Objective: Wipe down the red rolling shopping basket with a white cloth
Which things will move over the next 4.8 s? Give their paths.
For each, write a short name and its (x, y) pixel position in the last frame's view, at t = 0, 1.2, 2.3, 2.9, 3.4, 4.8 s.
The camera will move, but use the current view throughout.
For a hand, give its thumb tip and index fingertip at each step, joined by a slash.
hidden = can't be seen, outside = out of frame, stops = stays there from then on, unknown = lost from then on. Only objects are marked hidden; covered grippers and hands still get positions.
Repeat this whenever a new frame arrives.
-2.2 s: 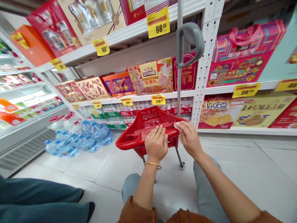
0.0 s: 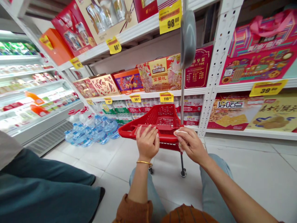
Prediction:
red rolling shopping basket: (158, 124) (163, 123) (163, 122) (164, 123) (165, 123) (167, 124)
white cloth: (178, 133) (183, 127) (178, 131) (179, 131) (175, 136) (168, 142)
left hand: (158, 135)/(162, 131) (172, 137)/(173, 134) (170, 137)/(171, 135) (165, 139)/(167, 138) (157, 137)/(160, 140) (159, 144)/(162, 143)
right hand: (180, 139)/(175, 134) (186, 129)/(179, 127) (181, 137)/(175, 133) (181, 137)/(176, 131) (177, 144)/(175, 137) (170, 152)/(166, 148)

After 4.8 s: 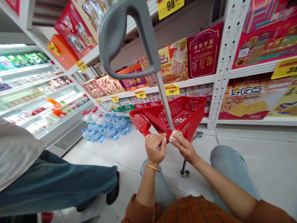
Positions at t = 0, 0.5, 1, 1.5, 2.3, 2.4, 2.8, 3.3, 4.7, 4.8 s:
red rolling shopping basket: (172, 118) (172, 119) (171, 120) (170, 121) (178, 118) (180, 117) (193, 121) (193, 121) (191, 120) (190, 120)
white cloth: (174, 136) (167, 139) (172, 138) (170, 138) (181, 133) (182, 124) hidden hidden (172, 125) (171, 127)
left hand: (165, 138)/(168, 137) (173, 145)/(167, 130) (169, 141)/(168, 134) (169, 140)/(169, 134) (164, 136)/(160, 123) (161, 127)/(157, 112) (160, 91)/(155, 74) (160, 95)/(154, 76) (156, 97)/(166, 81) (156, 98)/(165, 80)
right hand: (178, 145)/(172, 142) (173, 146)/(171, 141) (183, 131)/(190, 137) unknown

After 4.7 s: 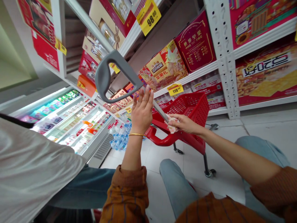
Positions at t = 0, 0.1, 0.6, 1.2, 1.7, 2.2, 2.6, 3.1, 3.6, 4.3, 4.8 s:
red rolling shopping basket: (183, 118) (183, 117) (180, 120) (177, 114) (174, 112) (171, 115) (167, 114) (165, 113) (165, 112) (164, 112) (168, 112)
white cloth: (172, 125) (174, 126) (174, 129) hidden hidden (167, 120) (165, 121) stops
left hand: (150, 105)/(153, 90) (150, 105)/(153, 90) (173, 131)/(167, 120) (166, 131)/(165, 120) (160, 126)/(160, 117) (155, 124)/(156, 117) (153, 123)/(154, 116) (149, 121)/(151, 115) (154, 120)/(156, 115) (155, 119)/(157, 115) (157, 127)/(161, 123)
right hand: (168, 124)/(164, 119) (170, 126)/(166, 119) (178, 135)/(173, 127) (172, 133)/(166, 127) (168, 128)/(162, 124) (165, 127)/(159, 126) (164, 129)/(158, 129) (166, 131)/(161, 132) (165, 129)/(160, 131) (164, 128)/(160, 130) (165, 131)/(160, 132)

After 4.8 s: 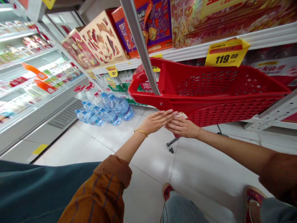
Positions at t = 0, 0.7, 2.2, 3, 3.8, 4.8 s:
red rolling shopping basket: (202, 98) (201, 97) (197, 96) (195, 97) stops
white cloth: (181, 116) (184, 119) (182, 130) (189, 123) (185, 118) (184, 116)
left hand: (164, 120)/(176, 116) (166, 121)/(178, 119) (170, 123)/(180, 118) (175, 121)/(186, 117) (169, 120)/(181, 116) (170, 120)/(181, 115)
right hand: (175, 130)/(166, 130) (176, 133)/(169, 131) (180, 137)/(174, 136) (187, 131)/(180, 129) (184, 126)/(177, 125) (185, 123)/(178, 121)

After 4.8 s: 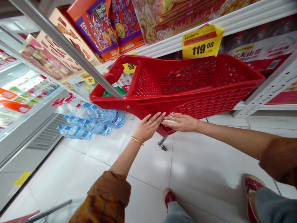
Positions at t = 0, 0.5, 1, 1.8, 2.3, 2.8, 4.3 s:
red rolling shopping basket: (175, 95) (171, 96) (172, 96) (170, 96) (170, 96) (169, 96) (175, 95)
white cloth: (169, 118) (188, 111) (182, 109) (205, 105) (184, 114) (200, 112) (208, 114)
left hand: (155, 125)/(165, 118) (155, 125)/(166, 117) (162, 123)/(170, 114) (164, 122)/(174, 114) (170, 120)/(181, 111) (170, 120)/(181, 112) (183, 117)/(197, 110)
right hand: (171, 126)/(163, 125) (189, 121)/(181, 118) (182, 118)/(173, 116) (203, 115)/(193, 114) (185, 123)/(177, 121) (201, 121)/(195, 118) (206, 127)/(197, 126)

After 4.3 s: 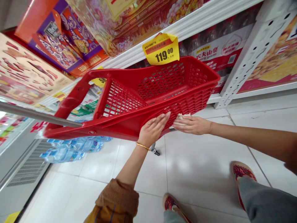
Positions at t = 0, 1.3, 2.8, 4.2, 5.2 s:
white cloth: (184, 117) (180, 119) (183, 106) (199, 102) (203, 107)
left hand: (159, 126)/(170, 117) (160, 123)/(168, 114) (162, 120)/(170, 109) (176, 115)/(187, 104) (177, 113)/(190, 104)
right hand: (184, 130)/(176, 131) (184, 127)/(176, 129) (184, 116)/(176, 113) (202, 108)/(197, 108) (200, 115)/(195, 116)

